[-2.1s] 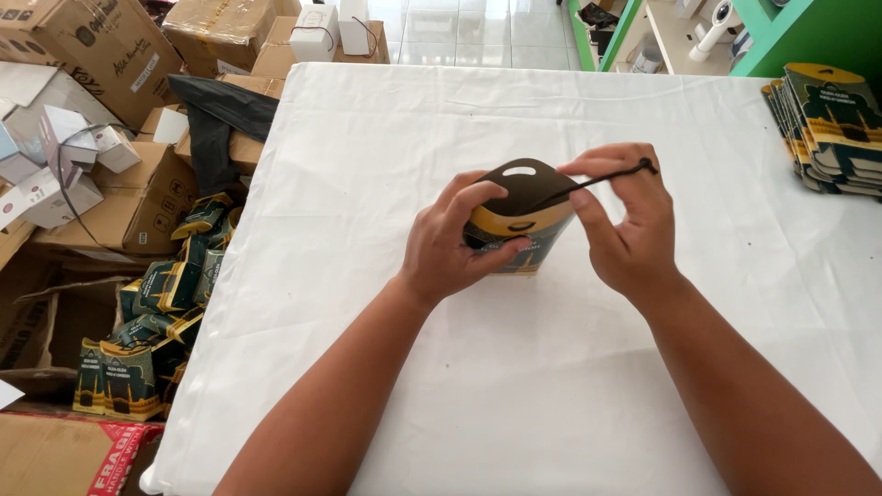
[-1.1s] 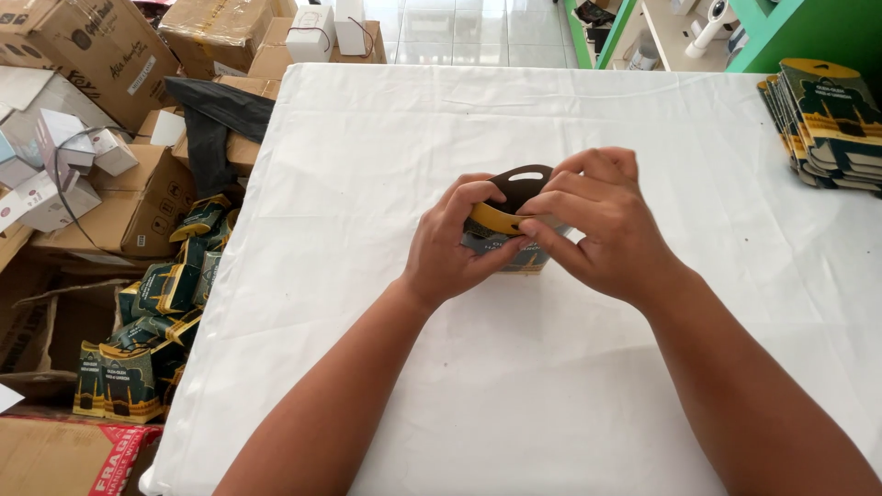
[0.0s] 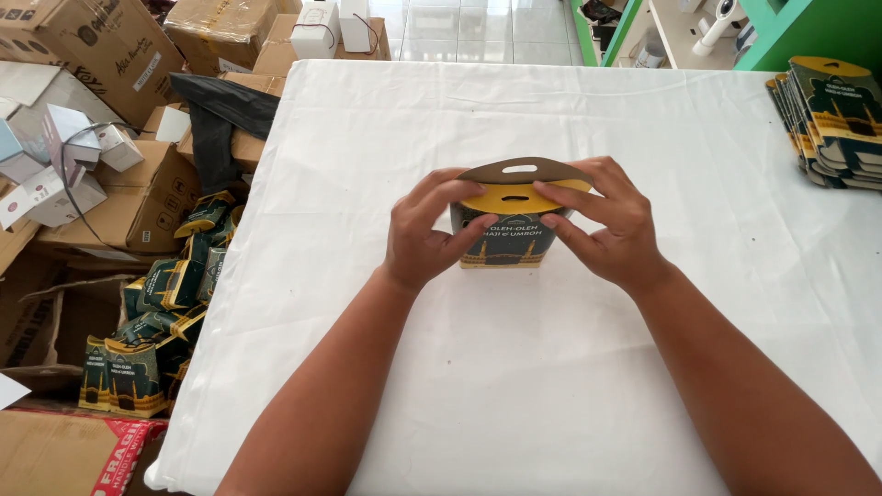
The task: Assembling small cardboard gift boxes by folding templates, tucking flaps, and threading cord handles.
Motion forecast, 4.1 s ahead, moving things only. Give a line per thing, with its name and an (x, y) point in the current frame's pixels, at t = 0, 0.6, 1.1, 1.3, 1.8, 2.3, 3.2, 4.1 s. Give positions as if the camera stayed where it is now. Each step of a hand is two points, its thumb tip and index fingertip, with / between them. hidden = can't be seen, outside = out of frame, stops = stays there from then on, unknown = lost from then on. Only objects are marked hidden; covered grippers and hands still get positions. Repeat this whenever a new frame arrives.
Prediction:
green and gold gift box with cord handle: (510, 220) (510, 212) (509, 216) (515, 218) (514, 214) (523, 231) (510, 223) (356, 141)
left hand: (494, 215)/(482, 189) (497, 196)/(485, 168) (494, 197)/(481, 195) (498, 190)/(479, 203) (500, 208)/(478, 186) (539, 232)/(513, 207) (485, 178)/(461, 161) (331, 152)/(332, 143)
right hand: (545, 212)/(537, 187) (545, 206)/(549, 177) (549, 202)/(546, 185) (573, 172)/(550, 193) (575, 179)/(537, 185) (550, 205)/(556, 211) (544, 241)/(538, 162) (571, 184)/(552, 194)

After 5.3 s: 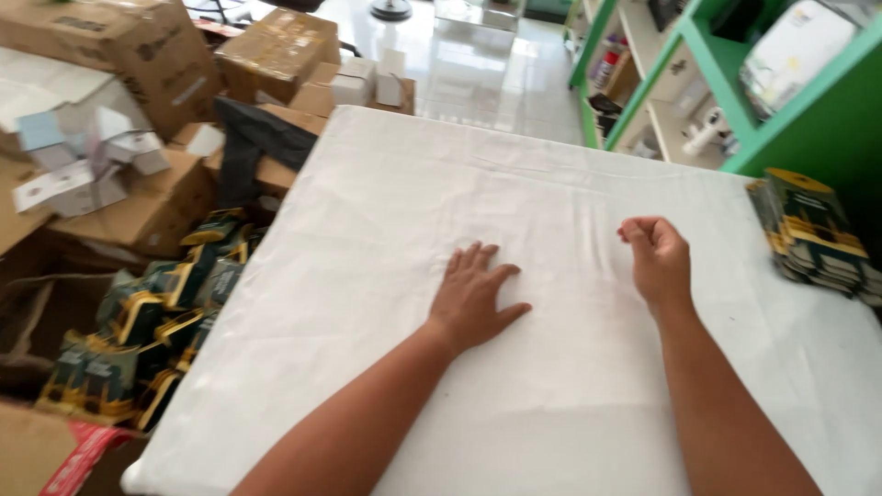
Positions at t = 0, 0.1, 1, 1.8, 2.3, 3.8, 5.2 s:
green and gold gift box with cord handle: (809, 216) (809, 216) (822, 183) (508, 217) (529, 235) (550, 218) (604, 202)
left hand: (525, 309)/(517, 272) (521, 310)/(514, 275) (525, 305)/(515, 275) (481, 232)/(486, 237) (458, 224)/(488, 227) (519, 263)/(497, 237) (533, 288)/(539, 253)
right hand: (629, 222)/(626, 227) (665, 222)/(671, 226) (846, 212)/(838, 214) (534, 251)/(520, 243) (561, 251)/(540, 244) (529, 274)/(536, 241) (561, 260)/(552, 275)

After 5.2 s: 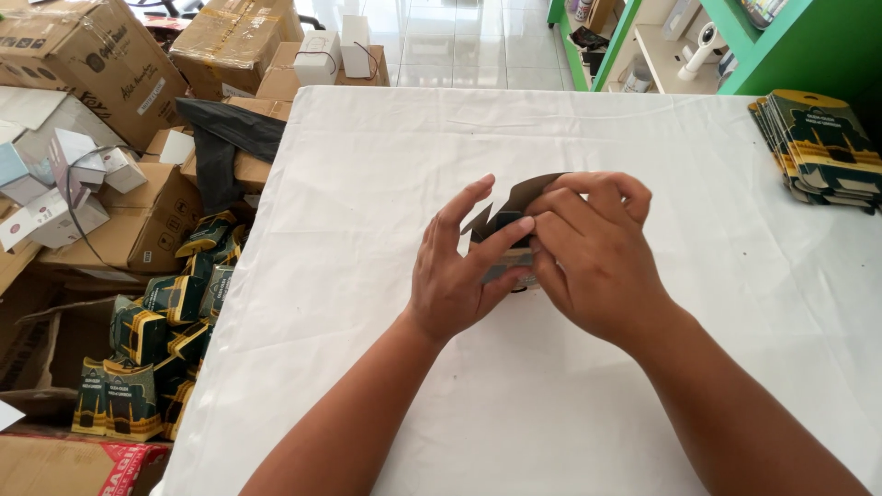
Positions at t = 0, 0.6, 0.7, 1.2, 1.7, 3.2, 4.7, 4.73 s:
left hand: (524, 261)/(525, 224) (499, 229)/(504, 210) (495, 229)/(505, 217) (481, 217)/(499, 210) (473, 210)/(491, 204) (504, 257)/(519, 252) (521, 268)/(505, 223) (520, 270)/(505, 226)
right hand: (549, 229)/(542, 245) (550, 223)/(528, 216) (549, 229)/(542, 209) (554, 217)/(540, 208) (538, 256)/(550, 199) (539, 261)/(534, 251) (538, 257)/(521, 242) (536, 259)/(521, 242)

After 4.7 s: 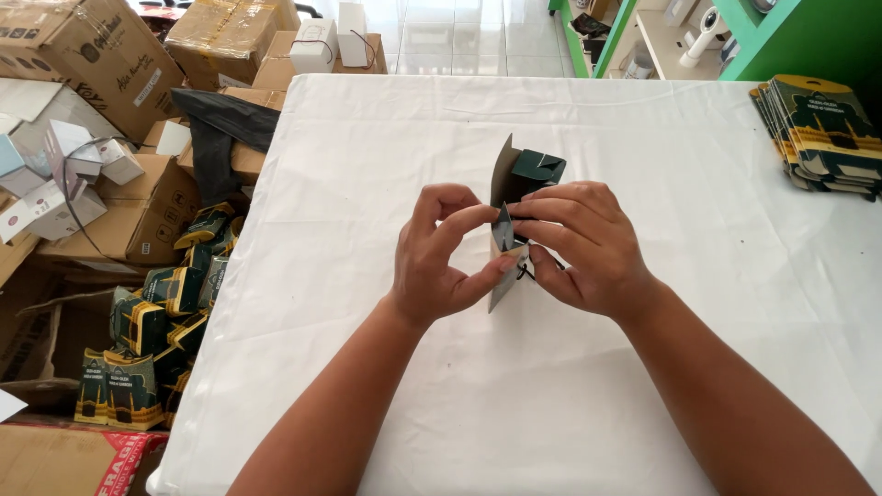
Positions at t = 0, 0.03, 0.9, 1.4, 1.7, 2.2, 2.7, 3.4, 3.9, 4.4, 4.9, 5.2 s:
left hand: (511, 257)/(496, 212) (510, 260)/(495, 215) (507, 252)/(488, 220) (500, 251)/(502, 240) (501, 245)/(506, 240) (515, 247)/(488, 216) (475, 221)/(475, 196) (505, 245)/(481, 220) (509, 244)/(491, 219) (512, 245)/(505, 222) (509, 239)/(512, 209) (479, 218)/(483, 190)
right hand: (528, 246)/(511, 231) (526, 248)/(512, 231) (521, 243)/(542, 221) (530, 252)/(523, 235) (535, 245)/(532, 240) (532, 276)/(545, 240) (562, 196)/(588, 146) (525, 229)/(527, 218) (537, 216)/(538, 215) (535, 238)/(553, 240) (520, 231)/(515, 214) (574, 200)/(538, 161)

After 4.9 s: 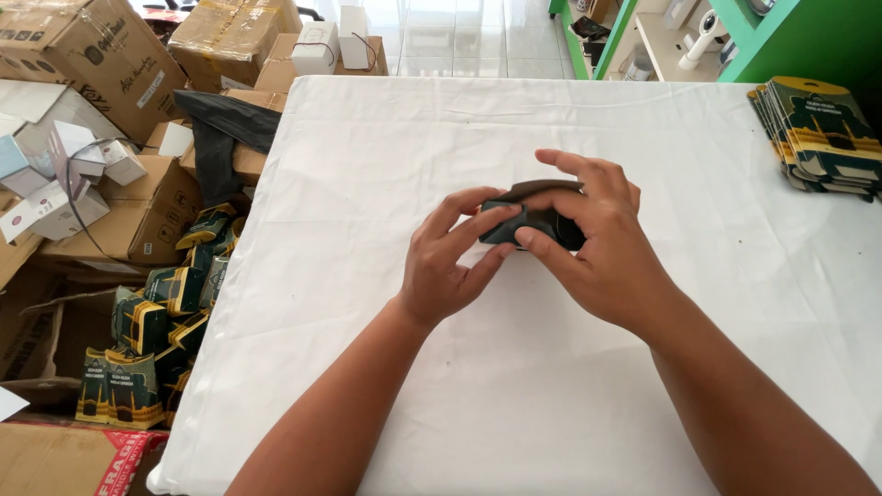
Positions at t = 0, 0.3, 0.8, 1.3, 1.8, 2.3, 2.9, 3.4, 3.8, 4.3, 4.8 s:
green and gold gift box with cord handle: (528, 220) (513, 205) (514, 211) (513, 211) (506, 222) (497, 203) (506, 201) (527, 191) (535, 218) (540, 226) (529, 232)
left hand: (509, 238)/(512, 209) (480, 218)/(484, 190) (521, 239)/(515, 213) (522, 243)/(515, 216) (514, 237)/(515, 240) (508, 225)/(499, 195) (474, 199)/(461, 163) (534, 289)/(493, 165) (541, 290)/(529, 208) (541, 298)/(547, 234) (552, 323)/(544, 225)
right hand: (521, 231)/(515, 214) (574, 200)/(538, 161) (538, 231)/(530, 197) (561, 206)/(527, 190) (536, 219)/(515, 201) (533, 226)/(533, 194) (542, 222)/(577, 128) (512, 247)/(529, 185) (585, 195)/(588, 154) (570, 193)/(572, 180) (566, 183)/(546, 166)

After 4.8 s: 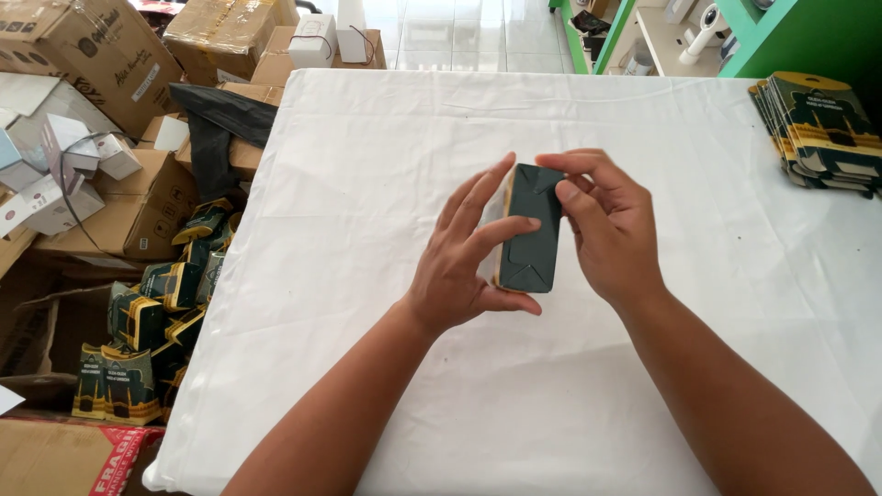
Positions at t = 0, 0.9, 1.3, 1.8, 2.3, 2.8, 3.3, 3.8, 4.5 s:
green and gold gift box with cord handle: (526, 229) (527, 242) (523, 231) (521, 228) (504, 209) (503, 220) (504, 220) (504, 220) (512, 201)
left hand: (549, 321)/(542, 222) (549, 333)/(538, 238) (549, 311)/(509, 240) (545, 306)/(500, 239) (512, 268)/(492, 221) (494, 216)/(460, 159) (479, 204)/(468, 177) (484, 205)/(479, 177) (459, 191)/(446, 164)
right hand: (564, 179)/(544, 162) (567, 189)/(550, 183) (520, 222)/(546, 202) (523, 214)/(540, 187) (485, 282)/(523, 148) (548, 229)/(549, 133) (536, 227)/(549, 150) (534, 221)/(531, 182) (536, 263)/(547, 135)

